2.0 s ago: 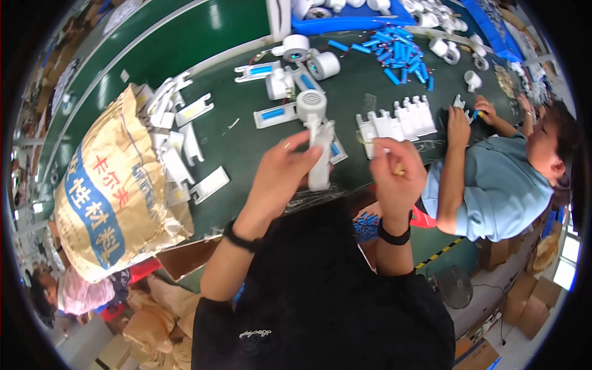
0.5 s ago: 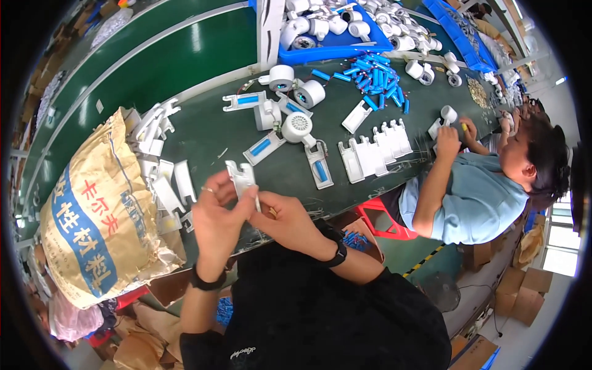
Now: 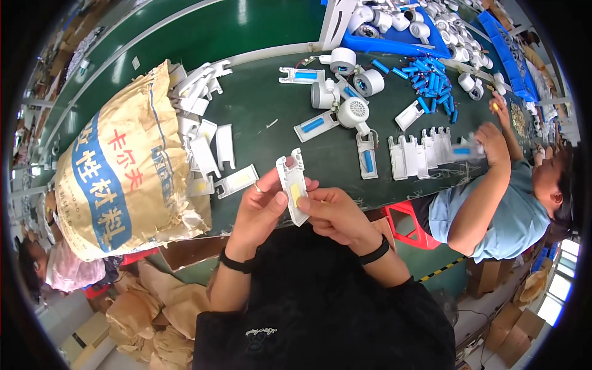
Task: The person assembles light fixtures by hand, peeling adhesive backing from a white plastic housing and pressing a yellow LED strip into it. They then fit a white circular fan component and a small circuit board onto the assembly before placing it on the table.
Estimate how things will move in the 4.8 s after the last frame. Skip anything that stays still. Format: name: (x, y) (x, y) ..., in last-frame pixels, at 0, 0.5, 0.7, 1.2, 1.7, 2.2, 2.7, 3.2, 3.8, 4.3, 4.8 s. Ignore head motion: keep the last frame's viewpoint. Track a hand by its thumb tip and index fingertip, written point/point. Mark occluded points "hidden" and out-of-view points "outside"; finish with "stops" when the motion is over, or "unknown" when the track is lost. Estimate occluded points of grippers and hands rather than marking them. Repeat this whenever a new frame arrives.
white plastic housing with adhesive strip: (294, 188) (281, 183) (282, 183) (301, 189) (386, 177) (384, 151) (388, 154) (404, 154) stops
white plastic housing with adhesive strip: (237, 180) (237, 180) (237, 180) (237, 180) (237, 180) (237, 180) (237, 180) (237, 180) (248, 179) (284, 174) (289, 174)
yellow adhesive backing scraps: hidden hidden hidden (355, 184) (449, 207) (449, 217) (450, 219) (424, 213) hidden hidden hidden
left hand: (282, 193)/(289, 156) (271, 185)/(275, 156) (274, 187)/(276, 156) (293, 190)/(300, 164) (385, 183)/(383, 164) (383, 169)/(369, 138) (390, 172)/(378, 140) (392, 180)/(385, 146) (256, 188)/(251, 168) (287, 191)/(271, 149) (276, 180)/(279, 153)
right hand: (301, 198)/(296, 209) (300, 206)/(292, 198) (298, 206)/(291, 199) (332, 175)/(335, 169) (460, 204)/(453, 203) (461, 212)/(453, 212) (460, 214)/(454, 214) (436, 205)/(428, 210) (305, 179)/(301, 181) (302, 184)/(298, 194) (304, 200)/(295, 192)

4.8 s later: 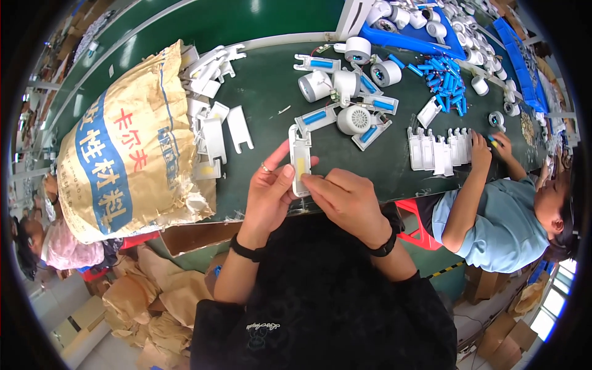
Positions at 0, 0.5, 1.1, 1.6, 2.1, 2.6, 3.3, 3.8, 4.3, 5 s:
white plastic housing with adhesive strip: (415, 149) (415, 149) (415, 149) (415, 149) (413, 149) (410, 142) (398, 147) stops
white plastic housing with adhesive strip: (301, 161) (305, 166) (387, 168) (414, 159) (403, 147) (399, 150) (396, 149) (390, 153) stops
yellow adhesive backing scraps: hidden hidden (449, 204) (361, 235) (385, 245) (386, 226) (423, 170) (330, 220) hidden hidden
left hand: (287, 166)/(290, 139) (295, 171)/(297, 143) (382, 170)/(379, 153) (381, 170)/(379, 147) (414, 165)/(407, 139) (400, 165)/(398, 134) (394, 165)/(396, 137) (292, 222)/(291, 207) (227, 223)/(221, 209) (239, 253)/(241, 240)
right hand: (313, 189)/(306, 180) (316, 191)/(310, 184) (438, 182)/(437, 182) (357, 232)/(355, 233) (380, 240)/(382, 240) (390, 218)/(390, 218) (419, 164)/(420, 164) (315, 218)/(320, 214) (233, 191)/(226, 202) (270, 261)/(263, 250)

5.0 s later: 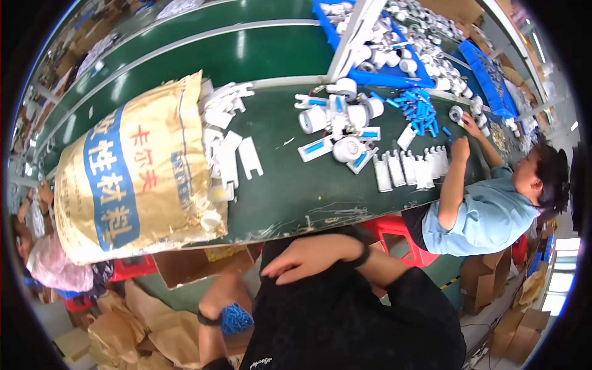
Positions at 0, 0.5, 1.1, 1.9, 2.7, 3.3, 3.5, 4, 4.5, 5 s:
white fan head with battery housing: (313, 120) (311, 123) (276, 150) stops
white grille fan head with battery housing: (348, 149) (343, 151) (321, 168) stops
left hand: (244, 280)/(246, 267) (313, 104)/(304, 93) (270, 126)/(273, 112) (313, 100)/(309, 90) (319, 98)/(314, 93) (317, 98)/(315, 96) (316, 98)/(315, 96) (315, 100)/(313, 99) (313, 99)/(311, 98) (306, 98)/(304, 97)
right hand: (283, 277)/(274, 269) (339, 161)/(355, 137) (357, 140)/(367, 123) (367, 108)/(369, 95) (367, 107)/(366, 98) (377, 112)/(379, 105) (376, 113)/(378, 107) (373, 116)/(375, 116) (374, 117)/(377, 116) (363, 120)/(366, 120)

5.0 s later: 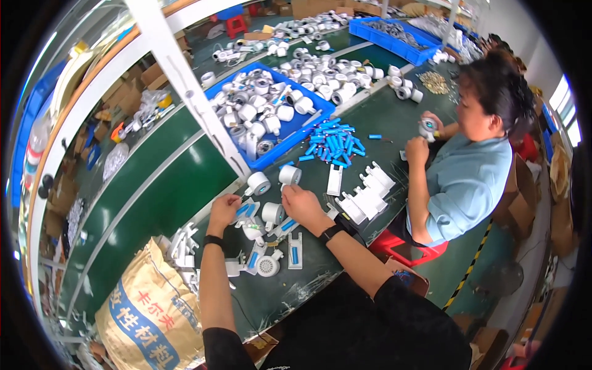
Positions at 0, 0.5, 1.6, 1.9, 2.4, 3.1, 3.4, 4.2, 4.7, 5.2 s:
white fan head with battery housing: (258, 183) (258, 184) (254, 186) (210, 191) (158, 174) (135, 225) stops
white fan head with battery housing: (290, 175) (288, 176) (290, 164) (253, 191) (184, 177) (172, 201) stops
white fan head with battery housing: (272, 214) (272, 214) (272, 214) (272, 214) (272, 214) (272, 214) (273, 212) (254, 195) stops
left hand: (239, 202)/(238, 200) (238, 202)/(237, 199) (268, 192)/(255, 180) (234, 178)/(229, 187) (166, 167)/(175, 177) (226, 199)/(219, 202) (244, 212)/(241, 209) (242, 221)/(241, 211) (236, 213)/(235, 208) (234, 215)/(234, 210)
right hand: (284, 197)/(287, 195) (283, 200)/(285, 197) (293, 176)/(291, 171) (265, 163)/(262, 161) (194, 163)/(192, 161) (266, 201)/(261, 193) (279, 219)/(269, 204) (285, 196)/(280, 186) (319, 182)/(320, 168) (308, 166)/(310, 169)

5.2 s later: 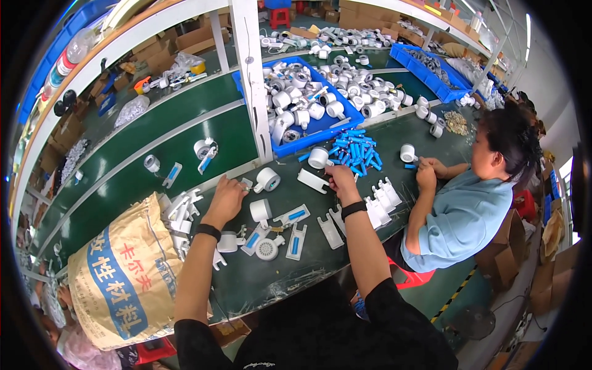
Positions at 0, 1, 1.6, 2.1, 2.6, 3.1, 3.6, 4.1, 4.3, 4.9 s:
white fan head with battery housing: (267, 179) (267, 180) (269, 180) (275, 179) (279, 178) (272, 177) (189, 138) (179, 155) stops
white fan head with battery housing: (318, 158) (319, 158) (317, 159) (310, 172) (312, 172) (297, 173) (222, 131) (192, 147) stops
white fan head with battery housing: (260, 211) (260, 211) (260, 211) (260, 211) (260, 211) (260, 211) (260, 211) (260, 211) (260, 211) (234, 201)
left hand: (244, 192)/(245, 187) (244, 194)/(244, 189) (243, 193)/(242, 190) (238, 195)/(239, 190) (237, 194)/(238, 190) (250, 186)/(241, 187) (196, 142)/(191, 148) (196, 159)/(191, 155) (244, 181)/(238, 173) (231, 199)/(223, 188)
right hand: (326, 165)/(326, 169) (322, 170)/(324, 171) (314, 173)/(318, 175) (288, 191)/(294, 191) (288, 191)/(294, 191) (290, 168)/(289, 169) (217, 139)/(220, 137) (225, 154)/(224, 149) (295, 165)/(299, 155) (274, 225)/(270, 213)

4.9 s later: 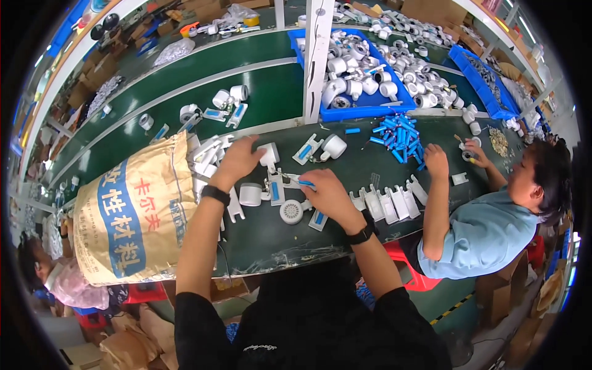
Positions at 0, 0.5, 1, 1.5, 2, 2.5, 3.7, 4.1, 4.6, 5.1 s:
white fan head with battery housing: (268, 154) (269, 155) (270, 158) (270, 159) (270, 160) (275, 158) (278, 158) (265, 154) (242, 92) (256, 71)
white fan head with battery housing: (251, 194) hidden hidden hidden (250, 186) (243, 190) hidden (242, 168) (227, 109) (226, 95)
left hand: (265, 153)/(258, 140) (275, 185)/(267, 175) (268, 185)/(271, 176) (267, 189)/(270, 181) (267, 190)/(269, 182) (260, 196)/(262, 186) (256, 196)/(256, 188) (228, 133)/(240, 145) (225, 85)/(229, 101) (280, 128)/(276, 117)
right hand: (304, 189)/(303, 175) (283, 176)/(286, 176) (289, 173)/(285, 169) (289, 172)/(284, 170) (289, 172)/(285, 172) (281, 191)/(276, 182) (276, 195)/(275, 187) (262, 133)/(258, 140) (240, 91)/(239, 88) (337, 128)/(337, 117)

